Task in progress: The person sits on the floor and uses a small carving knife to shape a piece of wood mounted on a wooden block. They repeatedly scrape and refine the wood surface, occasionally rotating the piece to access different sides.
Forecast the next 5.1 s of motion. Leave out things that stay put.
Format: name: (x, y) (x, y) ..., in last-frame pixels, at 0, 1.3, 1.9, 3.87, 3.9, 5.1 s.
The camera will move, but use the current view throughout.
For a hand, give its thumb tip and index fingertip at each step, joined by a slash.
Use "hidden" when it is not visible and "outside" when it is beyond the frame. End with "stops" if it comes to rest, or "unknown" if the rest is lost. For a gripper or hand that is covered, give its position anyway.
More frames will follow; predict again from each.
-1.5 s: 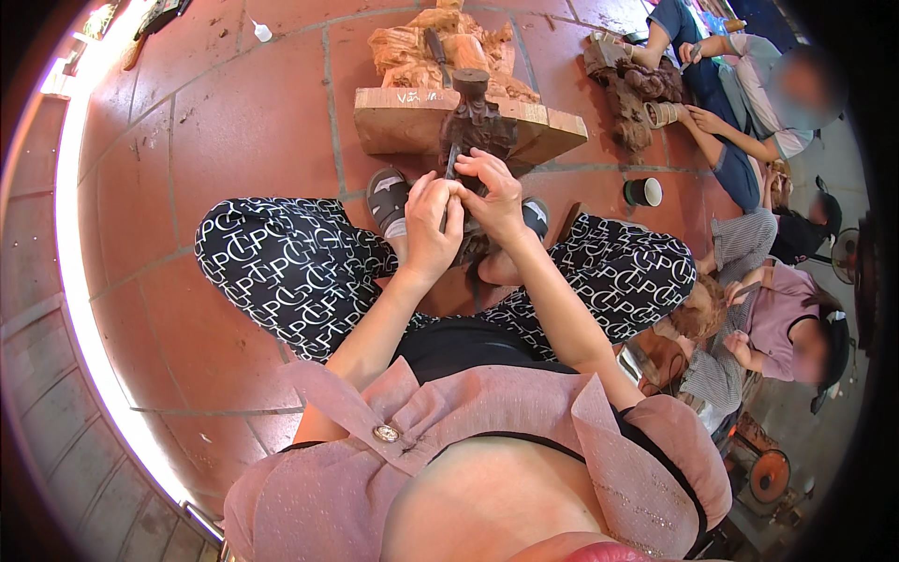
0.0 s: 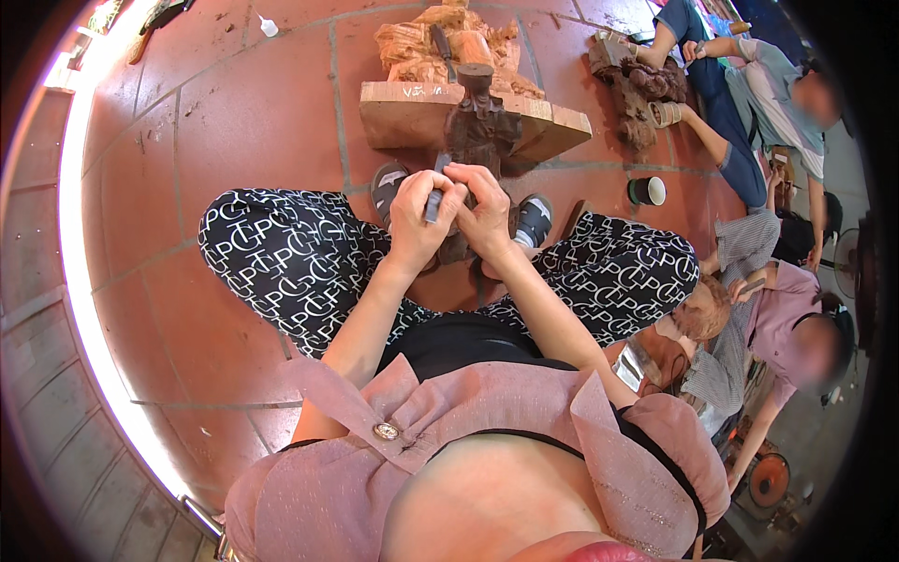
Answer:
small metal carving knife: (437, 188) (421, 172) (441, 164) (420, 155) (419, 157) (431, 161)
left hand: (459, 190)/(451, 190) (435, 158)/(446, 160) (450, 166)/(456, 165) (434, 147)/(445, 151) (433, 149)/(444, 152) (442, 160)/(452, 157)
right hand: (448, 194)/(453, 169) (444, 166)/(450, 138) (457, 169)/(461, 140) (445, 153)/(455, 131) (444, 153)/(455, 131) (453, 158)/(458, 136)

